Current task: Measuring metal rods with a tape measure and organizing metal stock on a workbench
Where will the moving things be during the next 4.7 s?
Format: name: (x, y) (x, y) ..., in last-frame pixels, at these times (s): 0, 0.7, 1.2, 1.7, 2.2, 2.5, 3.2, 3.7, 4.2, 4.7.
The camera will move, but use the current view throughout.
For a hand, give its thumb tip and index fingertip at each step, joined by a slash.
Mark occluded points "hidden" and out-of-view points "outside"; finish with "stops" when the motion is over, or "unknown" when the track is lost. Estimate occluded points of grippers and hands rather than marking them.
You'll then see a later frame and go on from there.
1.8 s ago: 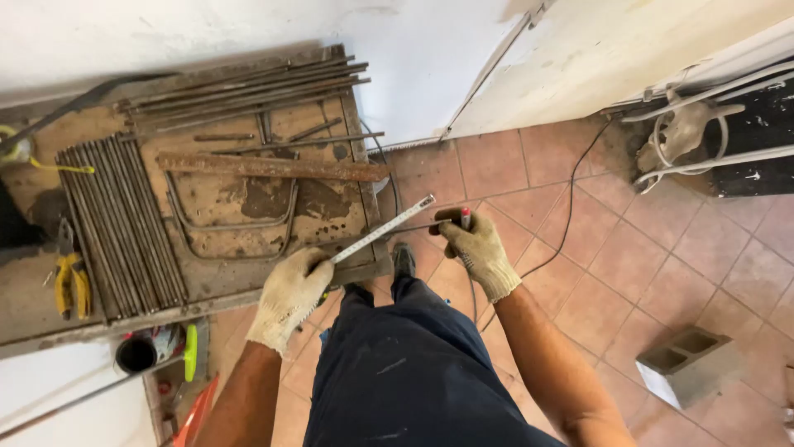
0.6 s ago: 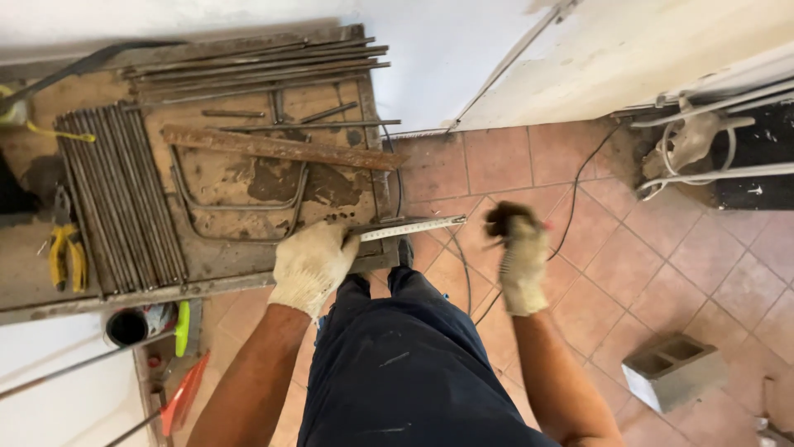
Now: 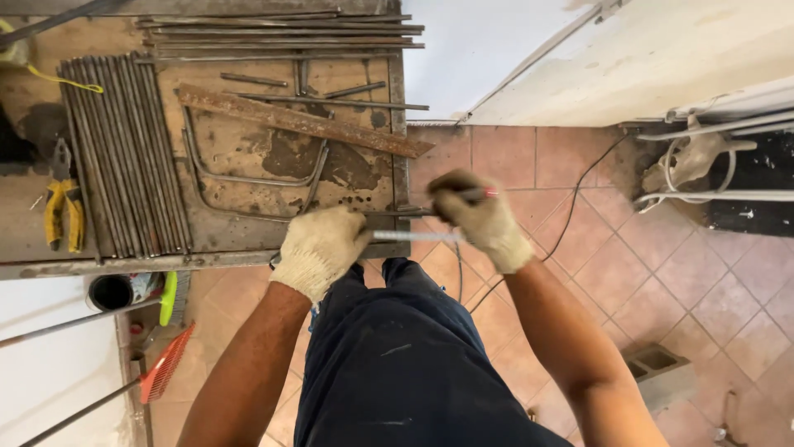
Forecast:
yellow tape measure: (391, 236) (399, 225) (397, 225) (392, 219) stops
red-capped marker: (471, 194) (545, 203) (536, 194) (451, 180) (438, 179) (439, 178) (445, 175) (442, 179) (445, 177) (459, 172)
left hand: (372, 235)/(352, 241) (373, 226)/(353, 245) (373, 226)/(353, 243) (373, 218)/(354, 235) (380, 213)/(362, 227) (383, 213)/(364, 226) (388, 218)/(366, 230) (394, 222)/(369, 232) (398, 227)/(373, 236) (402, 234)/(375, 242)
right hand: (434, 197)/(428, 188) (514, 188)/(509, 178) (497, 188)/(494, 171) (422, 187)/(421, 189) (418, 185)/(417, 193) (416, 187)/(418, 199) (417, 183)/(415, 186) (419, 185)/(419, 189) (417, 183)/(418, 187) (422, 175)/(420, 180)

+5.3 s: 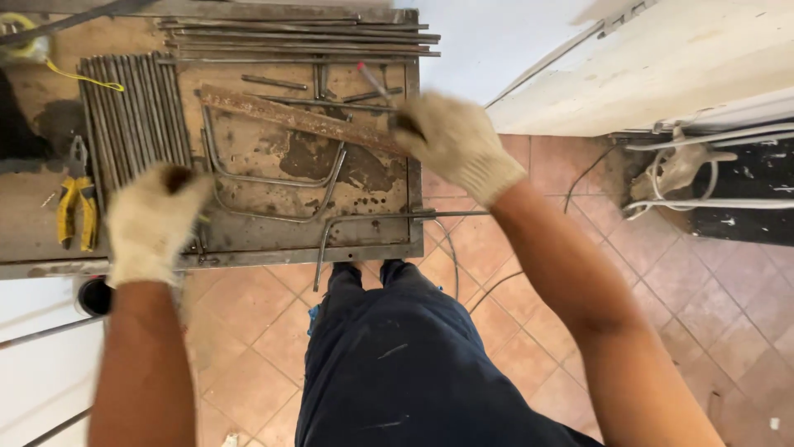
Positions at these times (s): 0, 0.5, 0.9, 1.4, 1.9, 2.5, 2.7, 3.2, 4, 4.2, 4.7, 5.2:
yellow tape measure: (189, 226) (164, 201) stops
bent steel rod: (391, 216) (401, 216) (415, 216) (427, 217) (425, 215) (434, 215) (434, 219) (430, 219) (425, 220) (434, 222) (428, 222) (444, 219)
rusty metal bar: (310, 122) (310, 122) (310, 122) (310, 122) (310, 122) (310, 122) (318, 127) (445, 153) (449, 221) (440, 246) (476, 249) (580, 258)
left hand: (216, 179)/(201, 179) (381, 233)/(373, 216) (400, 221)/(381, 220) (411, 223)/(391, 224) (408, 223)/(392, 229) (417, 219)/(406, 223) (419, 222)/(407, 224) (415, 223)/(409, 224) (410, 227)/(402, 227) (406, 223)/(398, 228) (412, 227)/(404, 225) (417, 225)/(402, 228)
right hand: (398, 132)/(404, 139) (438, 220)/(444, 213) (449, 222)/(454, 216) (454, 221)/(459, 215) (454, 220)/(459, 214) (449, 197)/(451, 179) (398, 175)/(404, 144) (470, 252)/(477, 209) (449, 277)/(446, 276) (441, 275)/(439, 276) (471, 290)/(469, 271) (591, 288)/(598, 271)

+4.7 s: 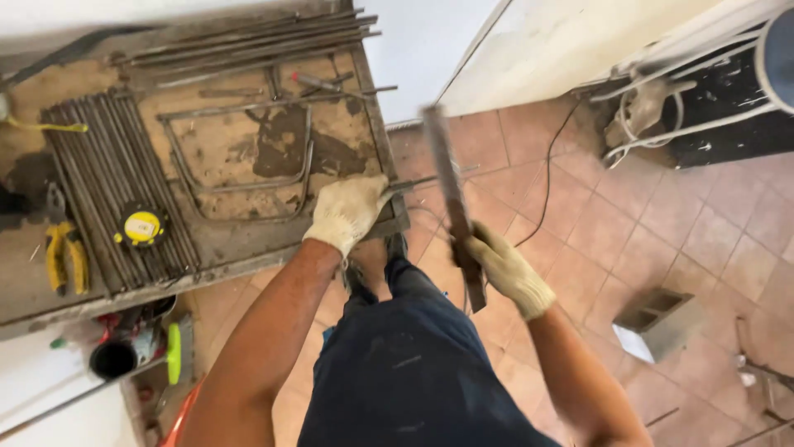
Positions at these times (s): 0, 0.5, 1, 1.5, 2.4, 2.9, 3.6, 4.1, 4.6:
bent steel rod: (401, 185) (411, 180) (406, 182) (411, 181) (400, 184) (401, 180) (401, 190) (384, 187) (380, 190)
rusty metal bar: (455, 205) (561, 192) (565, 168) (544, 159) (490, 170) (488, 195) (495, 241) (498, 239) (486, 247)
left hand: (388, 196)/(381, 197) (392, 192)/(379, 199) (390, 190)/(375, 199) (395, 185)/(382, 196) (396, 189)/(378, 199) (394, 188)/(378, 197) (395, 194)/(380, 200) (354, 190)/(340, 197) (363, 197)/(355, 205)
right hand: (457, 240)/(453, 226) (575, 220)/(578, 202) (588, 186)/(593, 177) (557, 176)/(561, 161) (505, 182)/(521, 170) (492, 214)/(514, 214) (502, 252)/(494, 241) (507, 251)/(508, 267) (495, 261)/(498, 281)

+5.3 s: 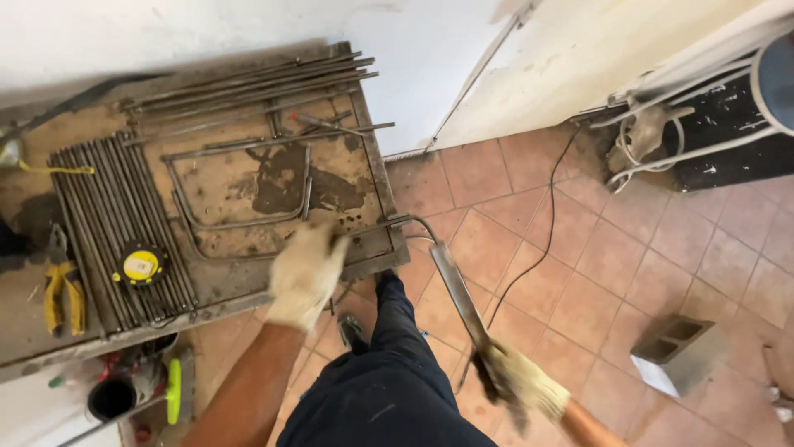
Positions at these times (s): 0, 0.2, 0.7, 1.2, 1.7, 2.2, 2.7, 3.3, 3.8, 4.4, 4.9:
rusty metal bar: (478, 333) (496, 353) (476, 319) (469, 314) (464, 318) (452, 324) (469, 357) (515, 313) (499, 319) (474, 243) (457, 151)
left hand: (350, 238)/(346, 232) (293, 292)/(301, 317) (331, 285)/(352, 291) (326, 266)/(354, 303) (325, 264)/(329, 311) (325, 270)/(332, 311) (314, 275)/(355, 296) (311, 312)/(302, 278) (317, 305)/(308, 271) (341, 286)/(337, 255) (316, 211)/(332, 217)
right hand: (481, 345)/(476, 357) (500, 358)/(498, 388) (481, 322)/(466, 343) (475, 317)/(462, 343) (470, 319)/(460, 345) (455, 323)/(444, 350) (474, 381)/(465, 394) (514, 344)/(506, 343) (493, 343)/(485, 345) (439, 273)/(440, 259) (452, 169)/(449, 178)

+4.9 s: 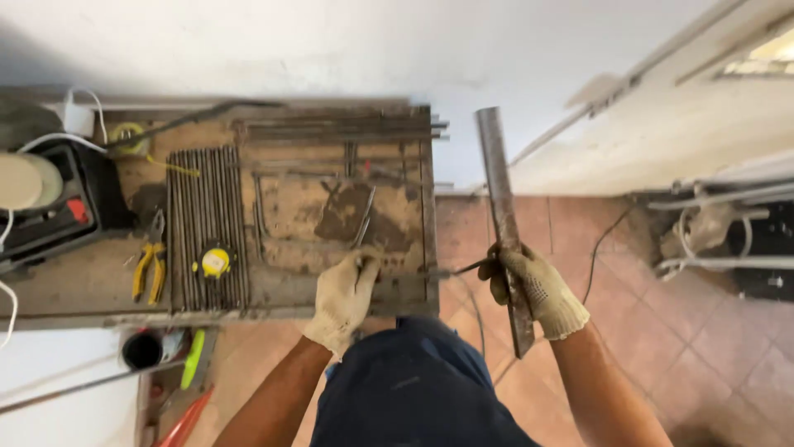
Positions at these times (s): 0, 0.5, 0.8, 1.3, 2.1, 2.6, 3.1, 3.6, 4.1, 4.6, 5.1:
bent steel rod: (422, 273) (459, 281) (332, 271) (314, 269) (302, 300) (307, 297) stops
rusty metal bar: (506, 230) (417, 183) (360, 137) stops
U-shaped steel rod: (298, 272) (298, 272) (298, 272) (298, 273) (302, 298) (305, 296) (302, 294) (301, 293) stops
left hand: (370, 260)/(382, 266) (332, 287)/(342, 304) (237, 256)/(259, 277) (250, 212)/(257, 224) (244, 259)/(239, 264) (255, 257)/(240, 266) (253, 252)/(240, 259) stops
right hand: (498, 249)/(494, 256) (444, 197)/(446, 198) (375, 156)/(370, 126) (341, 235)/(343, 235) (334, 274)/(364, 291) (339, 271)/(366, 283) (328, 270)/(358, 278) (336, 267)/(360, 281) stops

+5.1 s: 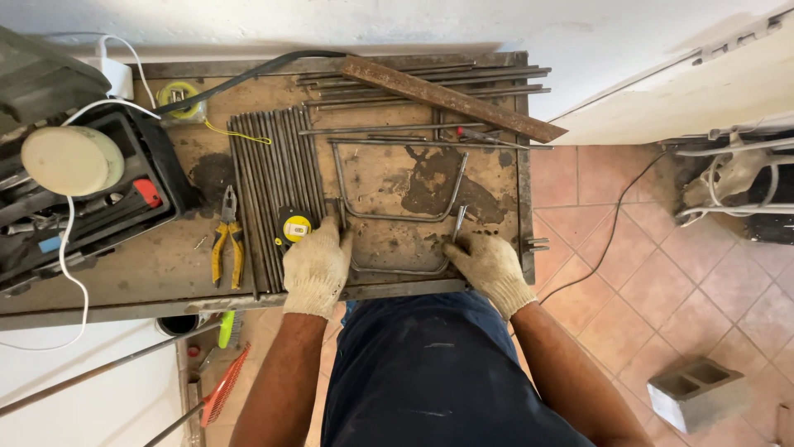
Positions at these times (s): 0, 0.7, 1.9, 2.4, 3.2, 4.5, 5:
bent steel rod: (399, 272) (401, 271) (533, 260) (522, 252) stops
rusty metal bar: (452, 102) (452, 102) (452, 102) (452, 102) (452, 102) (570, 292) (584, 284)
left hand: (353, 231)/(337, 239) (354, 232)/(338, 240) (464, 311)/(483, 304) (492, 280)/(468, 263) (510, 253)/(491, 256) (503, 257)/(480, 258) (506, 259)/(486, 256)
right hand: (440, 248)/(457, 255) (441, 247)/(457, 253) (636, 296)/(582, 293) (569, 263)/(560, 257) (586, 204)/(588, 191) (572, 334)/(575, 291) (573, 337)/(592, 299)

